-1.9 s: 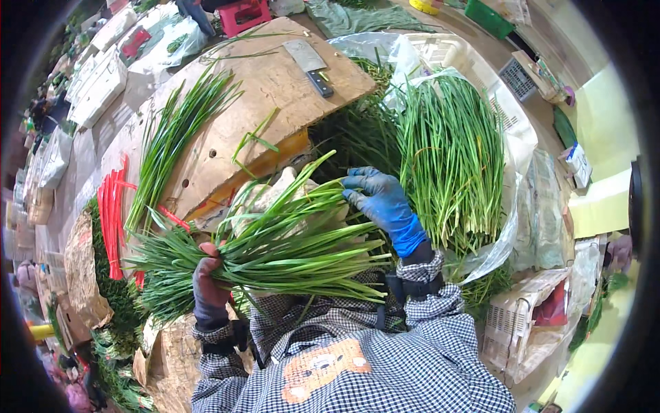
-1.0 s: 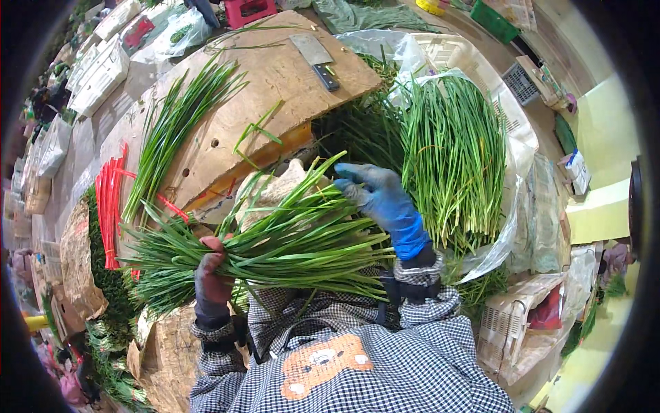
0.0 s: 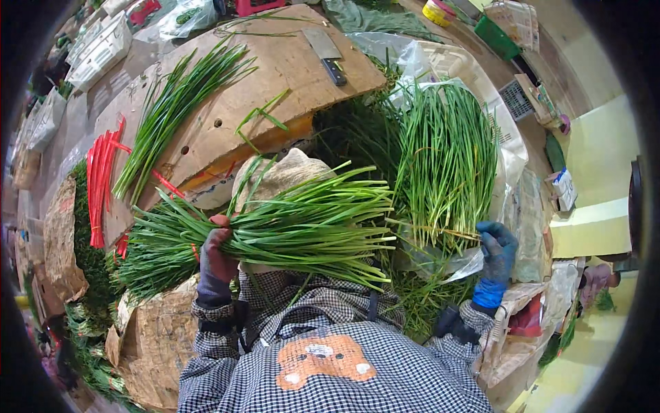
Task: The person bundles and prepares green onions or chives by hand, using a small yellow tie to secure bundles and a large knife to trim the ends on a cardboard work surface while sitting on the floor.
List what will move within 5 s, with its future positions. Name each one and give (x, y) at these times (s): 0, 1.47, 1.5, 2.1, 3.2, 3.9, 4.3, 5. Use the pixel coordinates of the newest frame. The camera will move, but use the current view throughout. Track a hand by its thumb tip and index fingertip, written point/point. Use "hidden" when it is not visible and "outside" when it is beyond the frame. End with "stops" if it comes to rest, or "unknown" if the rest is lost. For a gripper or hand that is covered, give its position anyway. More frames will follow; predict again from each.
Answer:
bunch of green chives: (270, 233) (275, 232) (275, 232) (244, 252) (231, 270) (226, 279) (230, 279) (195, 243)
bent loose chive leaves: (260, 116) (260, 116) (260, 116) (260, 116) (260, 116) (258, 142) hidden hidden
left hand: (220, 233)/(221, 222) (217, 227)/(225, 216) (223, 227)/(228, 214) (221, 266)/(242, 247) (195, 266)/(200, 247) (188, 276)/(185, 252) (172, 275)/(168, 249) (163, 216)/(172, 193)
right hand: (482, 236)/(482, 226) (517, 261)/(523, 250) (508, 254)/(513, 243) (376, 180)/(379, 153) (264, 180)/(257, 170) (280, 148)/(279, 140) (411, 291)/(412, 274) (253, 256)/(233, 199)

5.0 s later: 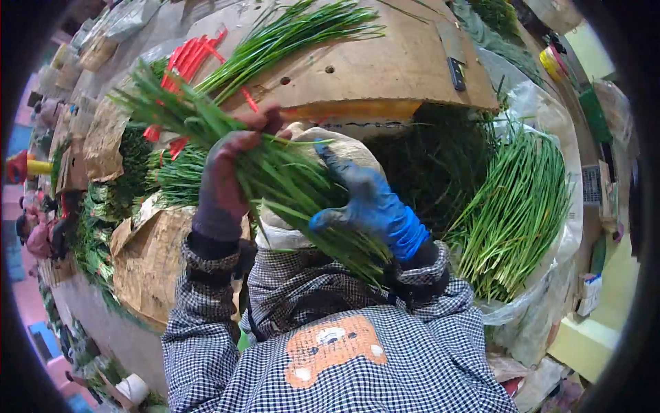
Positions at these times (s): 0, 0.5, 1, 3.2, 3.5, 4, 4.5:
bunch of green chives: (266, 173) (459, 124) (502, 129) (402, 107) (406, 114) (401, 113) (437, 126)
left hand: (246, 132)/(264, 113) (354, 75)/(337, 37) (380, 253)/(391, 197) (411, 199)/(411, 189) (409, 200)/(411, 187) (411, 198)/(411, 189) (417, 209)/(413, 176)
right hand: (318, 211)/(325, 147) (435, 142)/(435, 127) (485, 131)/(484, 113) (404, 132)/(406, 120) (502, 114)/(502, 98) (520, 186)/(521, 169) (414, 186)/(413, 179)

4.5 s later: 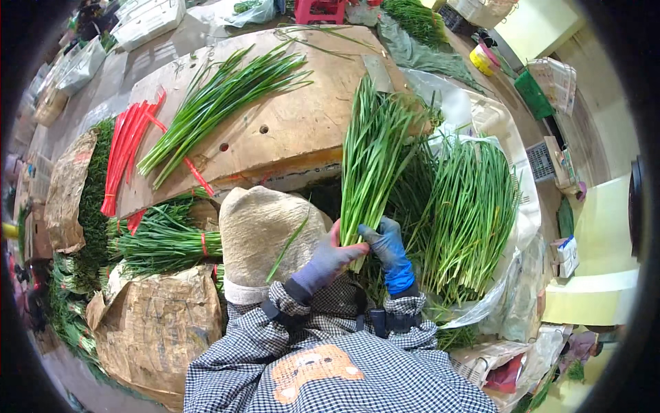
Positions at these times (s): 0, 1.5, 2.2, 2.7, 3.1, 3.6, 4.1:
bunch of green chives: (371, 165) (326, 159) (324, 156) (332, 159) (334, 153) (331, 160) (329, 159)
left hand: (366, 247)/(356, 217) (352, 243)/(355, 231) (353, 235)/(353, 228) (356, 244)/(355, 232) (361, 243)/(350, 216) (332, 212)/(356, 219) (335, 211)/(352, 215)
right hand: (359, 226)/(357, 219) (346, 223)/(348, 218) (353, 229)/(362, 231) (355, 226)/(362, 231) (336, 211)/(345, 208) (345, 202)/(348, 197) (411, 174)/(415, 170)

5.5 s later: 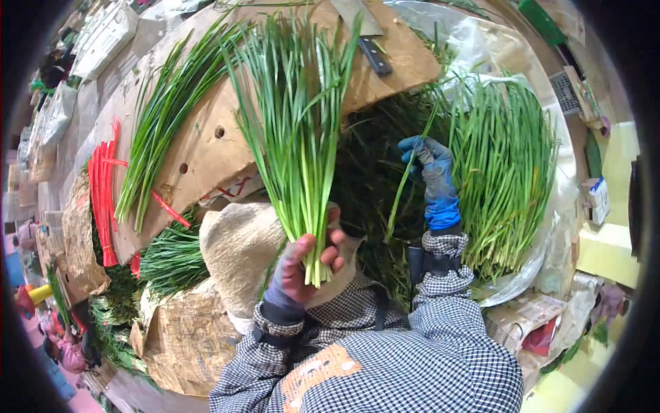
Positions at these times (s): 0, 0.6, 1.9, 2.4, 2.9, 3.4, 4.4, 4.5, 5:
bunch of green chives: (297, 145) (305, 137) (315, 132) (317, 131) (319, 134) (315, 134) (330, 140) (329, 138) (324, 137)
left hand: (305, 237)/(331, 215) (356, 235)/(348, 212) (356, 236)/(353, 217) (358, 235)/(354, 220) (355, 233)/(353, 217) (341, 228)/(348, 218) (353, 235)/(356, 224) (353, 234)/(357, 224) (342, 231)/(351, 222)
right hand: (412, 142)/(403, 146) (341, 215)/(346, 184) (344, 210)/(349, 205) (347, 201)/(343, 178) (365, 205)/(368, 186) (390, 220)/(394, 212) (373, 212)/(382, 192) (371, 211)/(381, 194) (386, 204)/(399, 204)

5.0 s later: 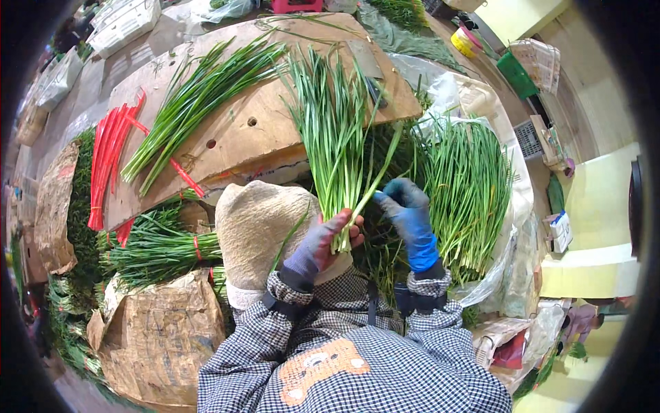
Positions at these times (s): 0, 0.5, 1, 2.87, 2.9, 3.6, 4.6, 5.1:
bunch of green chives: (333, 147) (336, 144) (347, 145) (199, 97) stops
left hand: (347, 214)/(352, 211) (364, 222)/(361, 217) (366, 225)/(359, 201) (145, 181)/(137, 152) (145, 182)/(136, 154) (96, 185)/(106, 178) (116, 184)/(110, 176) (141, 148)/(134, 122)
right hand: (380, 198)/(390, 198) (392, 268)/(401, 250) (358, 202)/(360, 181) (317, 187)/(314, 173) (316, 185)/(313, 171) (303, 180)/(301, 169) (311, 184)/(308, 175) (356, 199)/(357, 187)

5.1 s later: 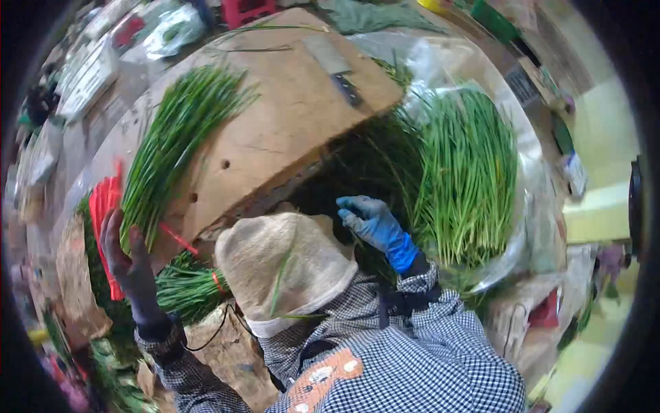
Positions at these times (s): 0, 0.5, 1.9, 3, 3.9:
bunch of untrimmed chives: hidden (439, 186) (425, 176) (415, 186) (417, 190)
left hand: (136, 229)/(121, 210) (396, 211)/(388, 194) (431, 223)/(421, 222) (420, 223)/(413, 218) (421, 231)/(418, 226)
right hand: (347, 215)/(347, 202) (451, 255)/(448, 256) (419, 241)/(427, 232) (431, 262)/(430, 263) (418, 272)/(416, 270)

